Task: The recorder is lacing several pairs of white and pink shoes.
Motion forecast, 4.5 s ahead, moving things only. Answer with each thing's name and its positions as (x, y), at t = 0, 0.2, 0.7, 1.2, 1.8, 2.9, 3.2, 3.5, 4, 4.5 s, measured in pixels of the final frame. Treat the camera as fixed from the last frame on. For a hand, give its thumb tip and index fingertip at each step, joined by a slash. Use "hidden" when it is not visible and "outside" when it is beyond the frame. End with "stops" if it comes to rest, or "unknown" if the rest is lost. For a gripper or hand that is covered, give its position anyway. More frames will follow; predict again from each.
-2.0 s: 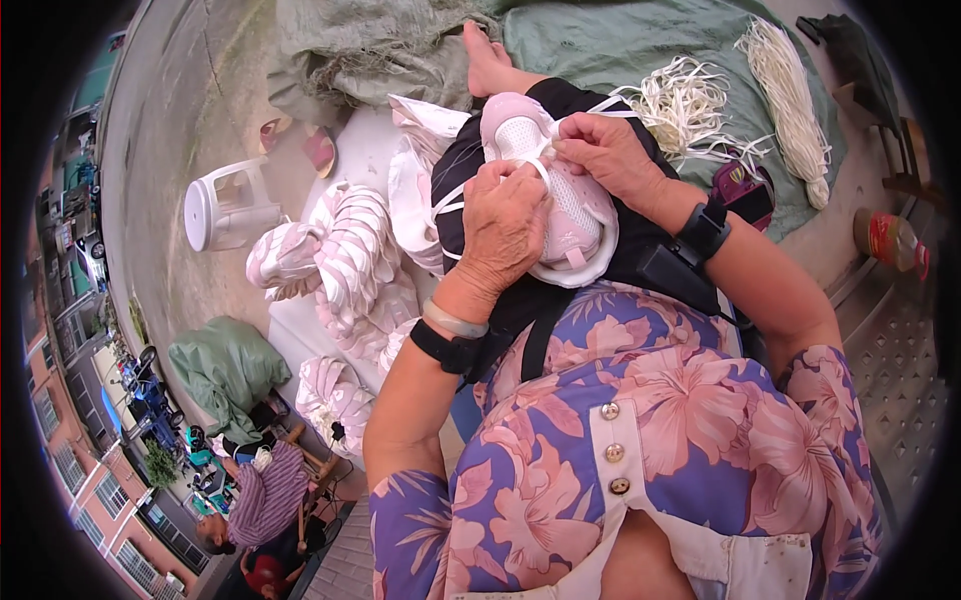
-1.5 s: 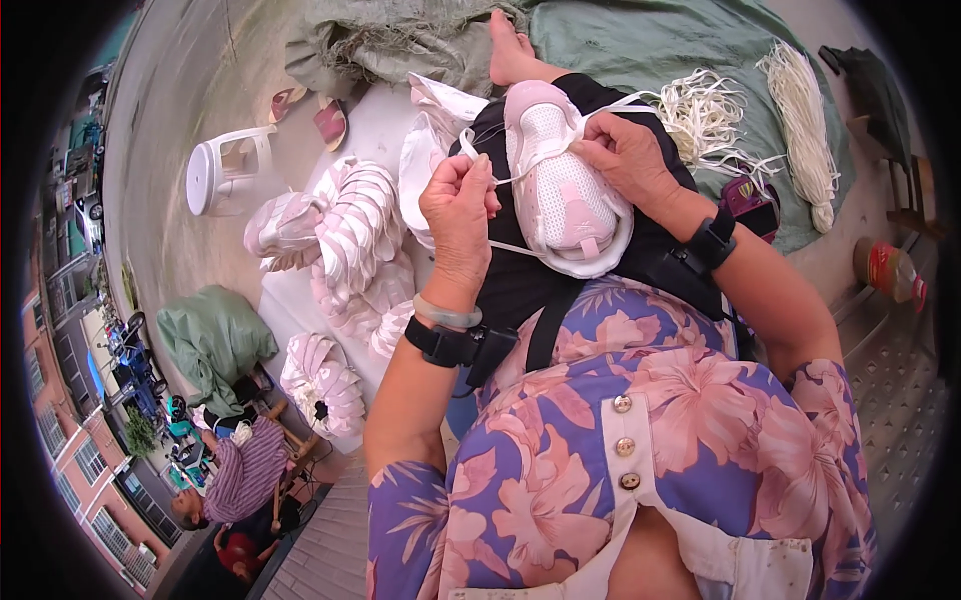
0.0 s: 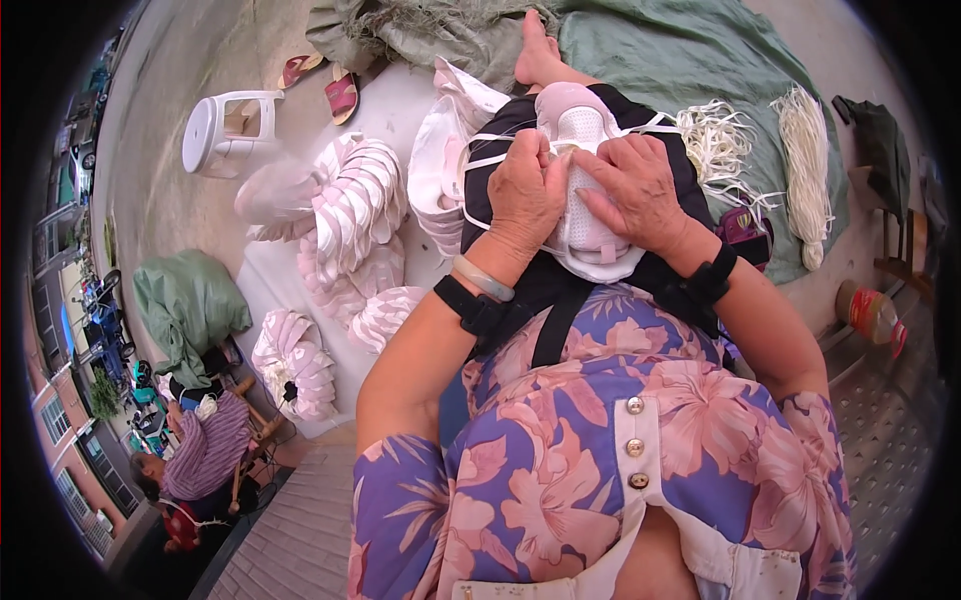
left hand: (564, 159)/(549, 148) (567, 175)/(557, 145) (559, 183)/(548, 168) (549, 185)/(555, 169) (553, 179)/(552, 166) (544, 145)/(535, 141) (539, 145)/(534, 134) (553, 152)/(560, 136) (561, 126)/(556, 119) (550, 122)/(552, 121)
right hand: (592, 195)/(579, 155) (595, 186)/(579, 155) (572, 175)/(568, 157) (577, 177)/(577, 161) (561, 178)/(572, 171) (675, 241)/(684, 229) (648, 261)/(648, 248) (652, 262)/(652, 253) (663, 289)/(668, 286) (740, 400)/(742, 395)

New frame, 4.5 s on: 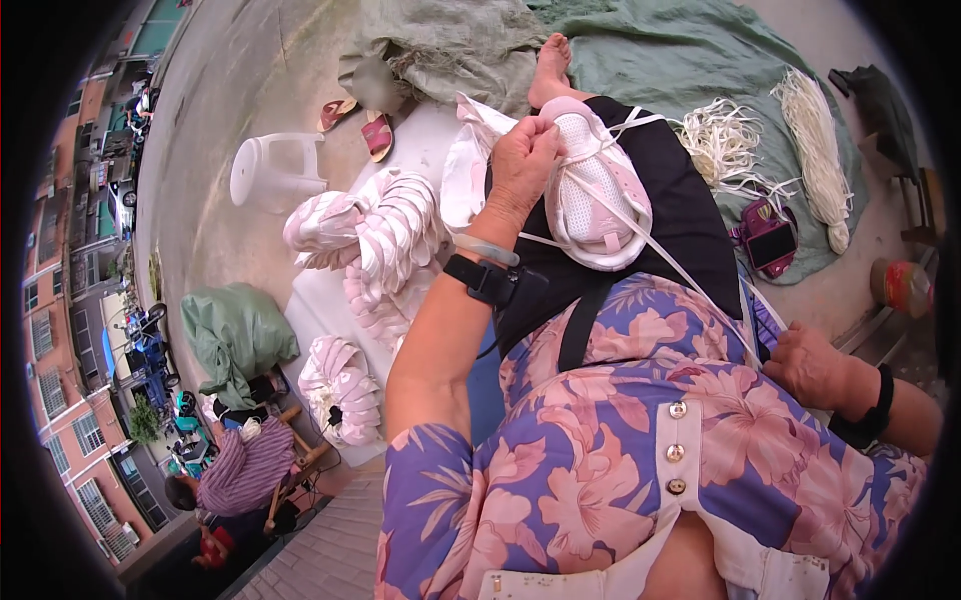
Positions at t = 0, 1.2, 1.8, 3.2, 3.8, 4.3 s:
white shoelace: (580, 165) (606, 159) (632, 156) (582, 172) (583, 169) (572, 178)
left hand: (558, 131)/(561, 131) (604, 167)/(562, 107) (617, 166)/(612, 159) (302, 288)/(312, 294) (232, 316)/(252, 317) (305, 368)/(314, 382)
right hand: (775, 383)/(777, 378) (626, 180)/(621, 149) (636, 169)/(621, 160) (641, 153)/(635, 130) (637, 137)/(632, 134) (651, 192)/(657, 182)

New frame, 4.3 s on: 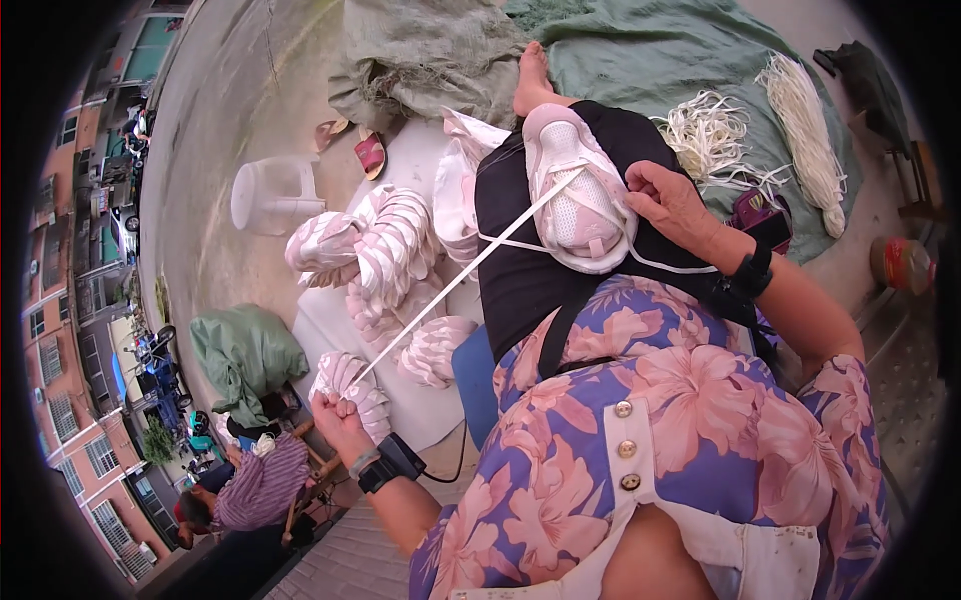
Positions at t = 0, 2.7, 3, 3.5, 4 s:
white shoelace: (559, 186) (551, 194) (561, 179) (558, 156) (553, 157)
left hand: (313, 387)/(322, 399) (446, 147)/(447, 146) (519, 146)/(516, 126) (548, 151)/(549, 127) (541, 150)/(541, 127)

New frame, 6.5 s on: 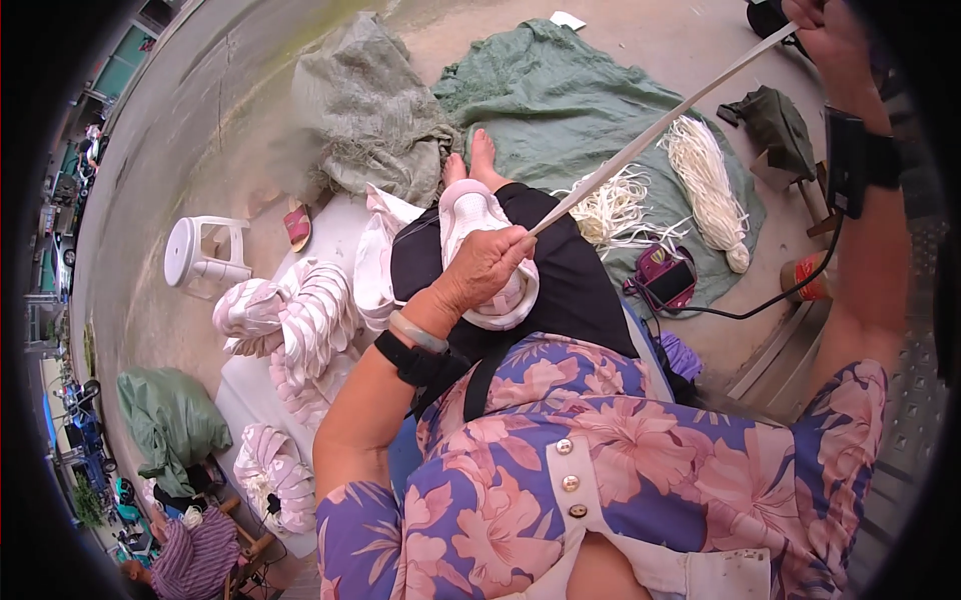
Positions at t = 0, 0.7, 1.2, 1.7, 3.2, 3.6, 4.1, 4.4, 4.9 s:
white shoelace: (563, 207) (479, 235) (470, 250) (466, 247) (484, 241) (478, 238) (481, 231) stops
left hand: (532, 246)/(525, 260) (561, 300)/(547, 302) (559, 294)/(557, 286) (556, 292)/(562, 279) (549, 305)/(530, 306) (535, 293)/(523, 322) (483, 289)/(479, 283) (480, 288)/(476, 285) (482, 297)/(482, 294)

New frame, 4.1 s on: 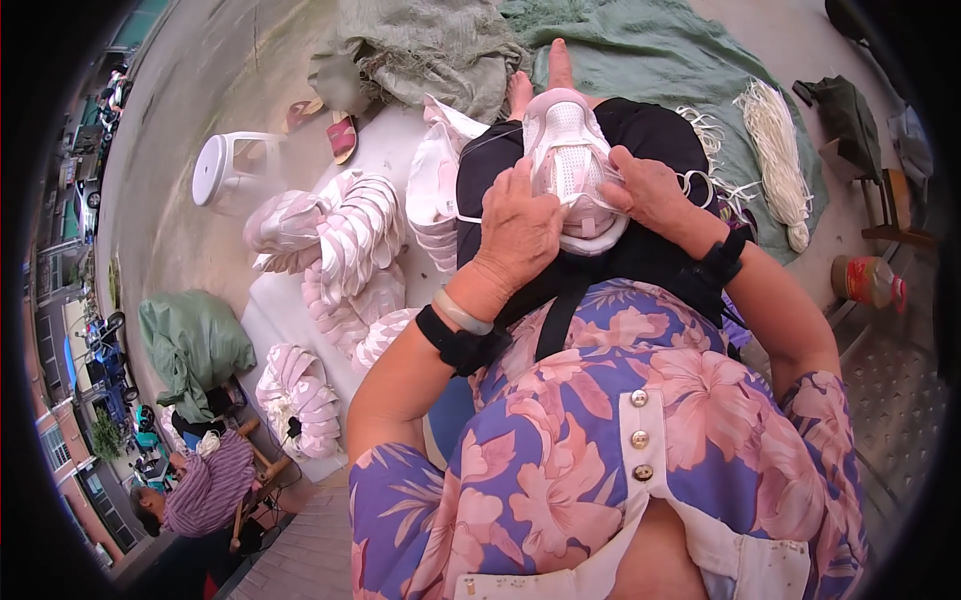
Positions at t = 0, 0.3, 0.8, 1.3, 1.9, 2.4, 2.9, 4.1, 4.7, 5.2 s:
white shoelace: (568, 151) (567, 156) (567, 156) (563, 151) (568, 163) (565, 156) (579, 166) (592, 166) (562, 160) (568, 156)
left hand: (563, 215)/(558, 208) (557, 214)/(551, 210) (556, 225)/(555, 221) (565, 222)/(563, 218) (569, 248)/(567, 246) (575, 241)/(571, 241) (680, 278)/(678, 272) (615, 348)/(614, 338) (349, 236)/(365, 247) (549, 185)/(544, 161)
right hand: (603, 187)/(619, 168) (601, 187)/(615, 173) (602, 187)/(613, 176) (595, 186)/(603, 172) (601, 205)/(608, 193) (599, 192)/(610, 182) (621, 200)/(624, 206) (684, 218)/(692, 216) (738, 181)/(745, 184) (596, 192)/(605, 168)

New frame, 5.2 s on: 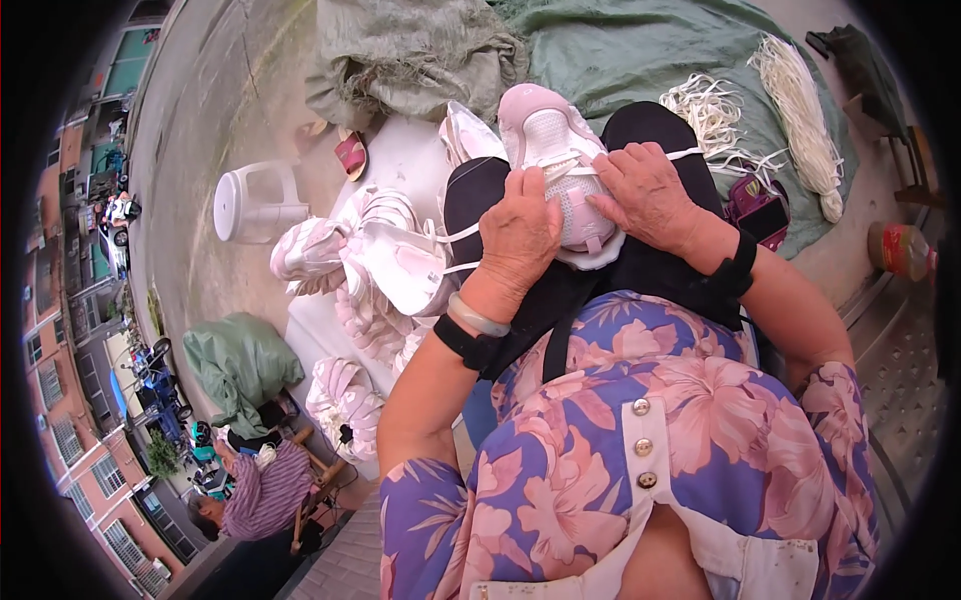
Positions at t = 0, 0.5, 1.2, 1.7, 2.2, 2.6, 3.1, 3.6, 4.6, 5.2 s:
white shoelace: (563, 167) (565, 162) (557, 164) (555, 165) (558, 166) (553, 160) (555, 158) (553, 159) (558, 160) (544, 162)
left hand: (548, 200)/(539, 176) (544, 193)/(540, 175) (404, 278)/(404, 277) (291, 355)/(291, 355) (466, 269)/(471, 287) (508, 156)/(516, 171) (512, 168)/(521, 173) (517, 177)/(520, 181) (533, 166)/(525, 164) (555, 205)/(531, 168)
right hand: (598, 201)/(605, 173) (602, 182)/(601, 161) (750, 151)/(746, 140) (896, 167)/(896, 150) (693, 180)/(690, 201) (582, 123)/(582, 134) (598, 140)/(593, 140) (591, 151)/(588, 146) (597, 159)/(596, 147) (580, 174)/(572, 163)

